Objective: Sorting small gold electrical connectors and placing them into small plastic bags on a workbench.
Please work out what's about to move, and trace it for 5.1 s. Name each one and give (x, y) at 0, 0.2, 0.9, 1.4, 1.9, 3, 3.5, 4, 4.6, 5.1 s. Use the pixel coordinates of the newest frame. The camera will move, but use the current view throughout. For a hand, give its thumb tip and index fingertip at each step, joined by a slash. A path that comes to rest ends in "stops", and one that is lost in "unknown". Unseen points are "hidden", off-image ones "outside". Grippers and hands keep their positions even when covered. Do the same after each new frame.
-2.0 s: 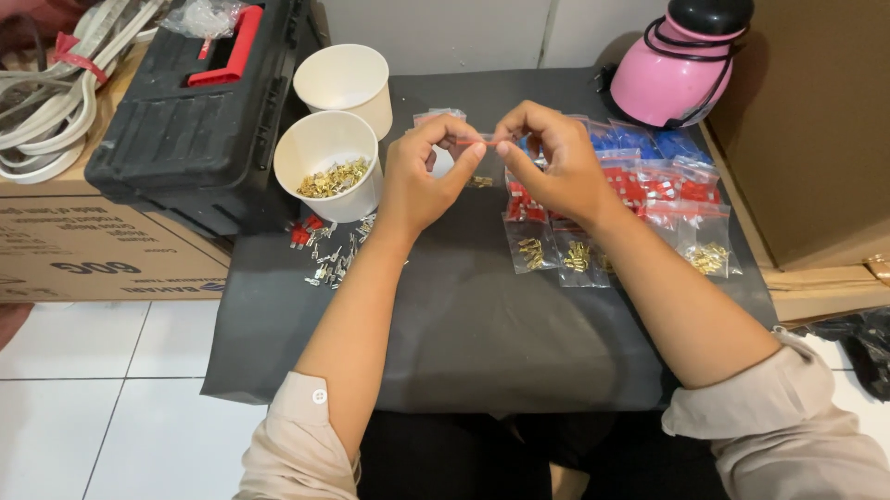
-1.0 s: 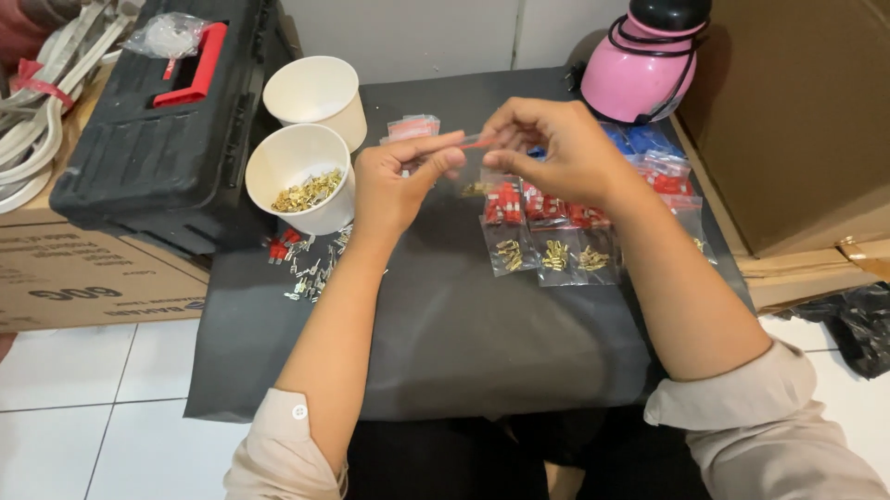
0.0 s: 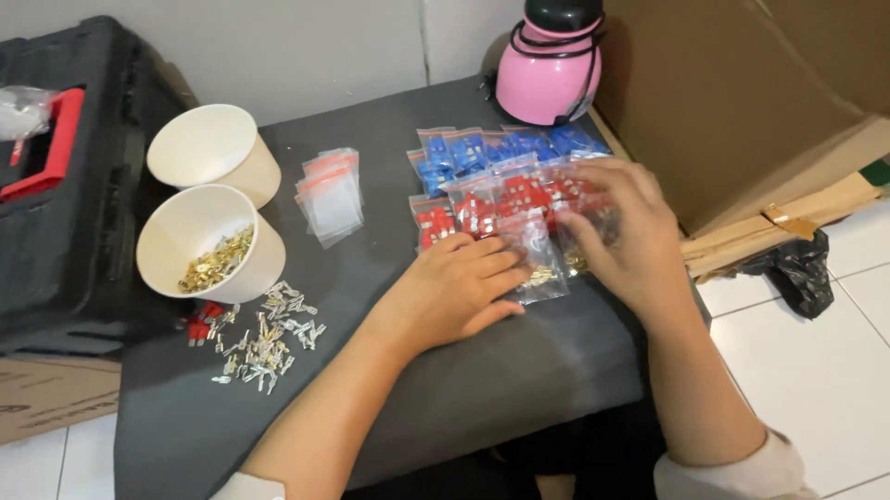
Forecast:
left hand: (527, 309)/(528, 272) (537, 327)/(534, 273) (532, 324)/(532, 276) (505, 277)/(516, 253) (213, 359)/(204, 342) (206, 365)/(201, 344) (238, 364)/(239, 344) (268, 367)/(253, 357) (270, 367)/(264, 361) (237, 358)/(237, 350)
right hand: (554, 218)/(571, 176) (549, 261)/(547, 246) (579, 245)/(589, 227) (603, 254)/(626, 215) (379, 330)/(353, 316) (281, 321)/(280, 323) (276, 304)/(257, 307) (296, 330)/(286, 336) (293, 337)/(288, 340) (284, 314)/(278, 322)

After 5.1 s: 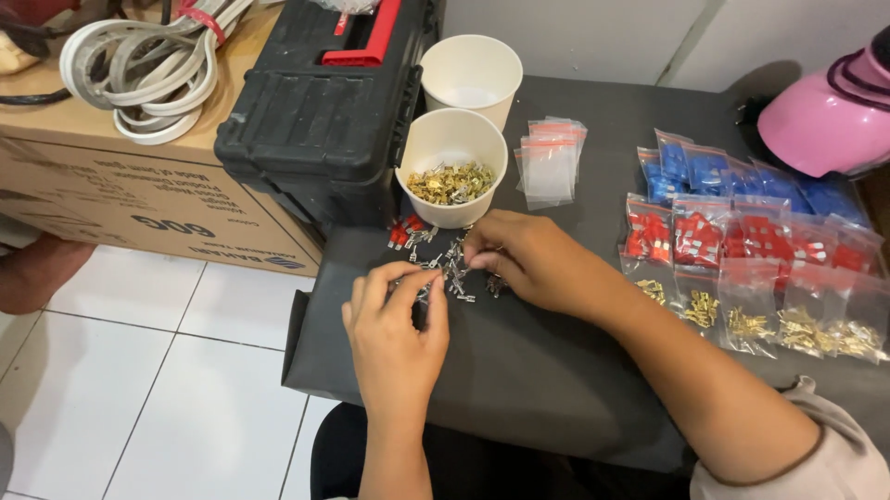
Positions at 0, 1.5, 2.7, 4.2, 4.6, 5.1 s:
left hand: (437, 280)/(439, 273) (544, 297)/(535, 276) (452, 278)/(447, 263) (452, 275)/(455, 265) (468, 272)/(463, 260) (495, 278)/(468, 259)
right hand: (483, 258)/(477, 263) (539, 231)/(533, 233) (477, 263)/(475, 250) (587, 264)/(588, 258) (584, 243)/(577, 242) (492, 246)/(487, 238)

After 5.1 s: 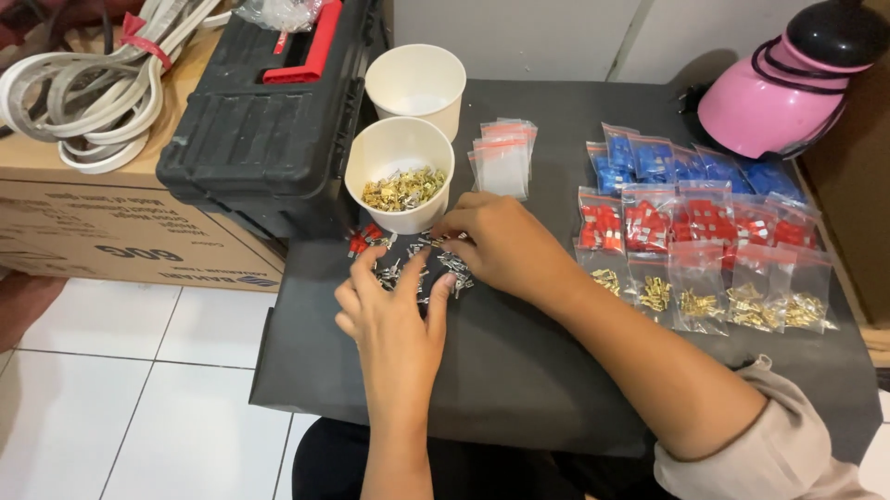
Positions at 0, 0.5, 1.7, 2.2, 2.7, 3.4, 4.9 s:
left hand: (451, 278)/(425, 261) (398, 279)/(398, 261) (367, 295)/(367, 262) (338, 300)/(345, 265) (341, 301)/(346, 268) (343, 301)/(354, 269) (390, 279)/(381, 262)
right hand: (447, 247)/(443, 239) (435, 239)/(435, 236) (430, 235)/(423, 234) (390, 248)/(388, 247) (410, 240)/(404, 246) (387, 249)/(384, 251) (446, 260)/(440, 256)

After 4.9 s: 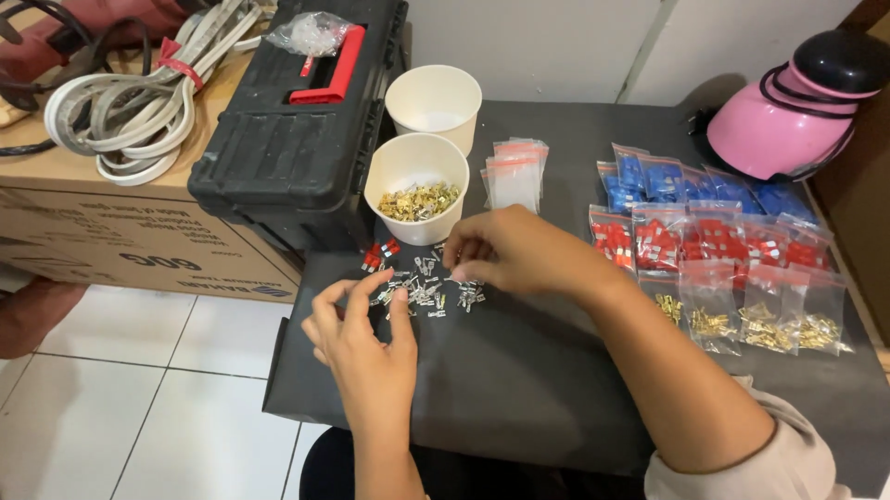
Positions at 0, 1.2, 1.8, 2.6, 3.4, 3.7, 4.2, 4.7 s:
small gold connector: hidden (514, 270) (545, 262) (545, 262) hidden hidden hidden hidden
left hand: (403, 293)/(395, 277) (440, 298)/(447, 276) (548, 331)/(544, 299) (545, 244)/(548, 217) (533, 266)/(534, 263) (531, 262)/(536, 252) (530, 263)/(532, 257) (540, 280)/(537, 273)
right hand: (458, 276)/(452, 272) (534, 259)/(533, 275) (564, 245)/(555, 249) (588, 246)/(586, 235) (560, 268)/(564, 262) (562, 265)/(562, 255) (559, 269)/(559, 262) (562, 282)/(567, 277)

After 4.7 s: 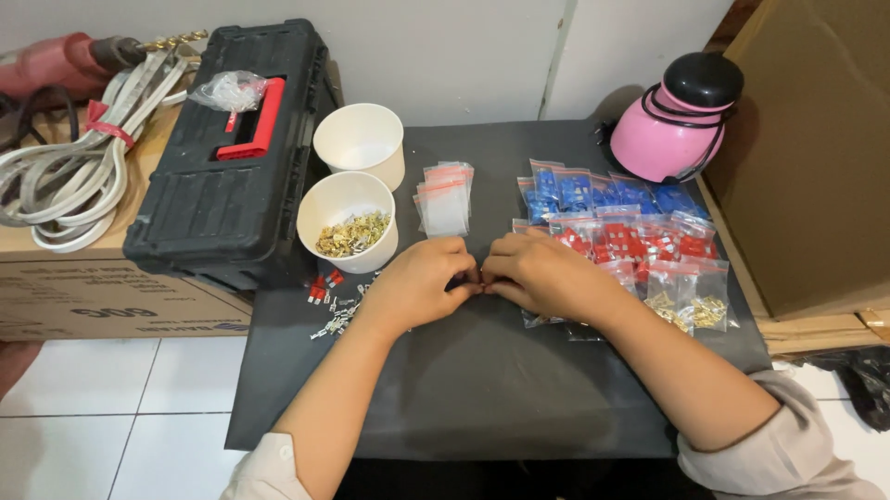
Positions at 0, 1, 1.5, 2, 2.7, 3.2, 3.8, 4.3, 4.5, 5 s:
white paper cup of gold connectors: (348, 221) (349, 225) (352, 237) (344, 237) (345, 241) (349, 239) (350, 237) (356, 225) (351, 228) (356, 217)
left hand: (473, 293)/(470, 286) (313, 278)/(309, 271) (332, 285)/(319, 272) (325, 288)/(312, 279) (315, 290)/(309, 282) (316, 290)/(310, 283) (315, 290)/(311, 280) (338, 300)/(334, 290) (344, 300)/(345, 291) (341, 301)/(342, 295)
right hand: (494, 292)/(497, 287) (368, 218)/(380, 199) (393, 249)/(378, 204) (385, 251)/(373, 216) (392, 254)/(373, 218) (392, 253)/(374, 218) (391, 253)/(372, 216) (386, 227)/(387, 187) (380, 225)/(385, 199) (396, 234)/(400, 214)

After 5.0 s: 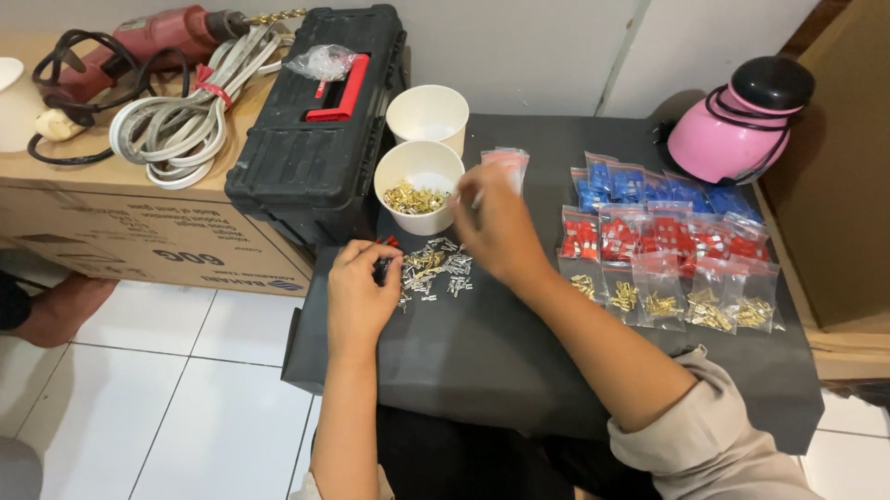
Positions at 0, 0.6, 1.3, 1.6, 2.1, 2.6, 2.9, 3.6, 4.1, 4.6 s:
small gold connector: hidden hidden (523, 255) (523, 255) (528, 249) (534, 227) (525, 232) (521, 230) (521, 230) hidden
left hand: (396, 262)/(397, 257) (389, 250)/(387, 247) (482, 277)/(484, 276) (525, 286)/(520, 279) (509, 248)/(511, 244) (511, 236)/(512, 231) (512, 228)/(513, 224) (507, 230)/(504, 229) (507, 238)/(504, 239) (496, 233)/(498, 233)
right hand: (455, 203)/(461, 185) (415, 259)/(418, 258) (542, 279)/(542, 271) (539, 268)/(541, 263) (541, 255)/(541, 250) (546, 234)/(549, 232) (538, 229)/(540, 230) (536, 242)/(534, 234) (534, 244)/(535, 239) (520, 262)/(519, 269)

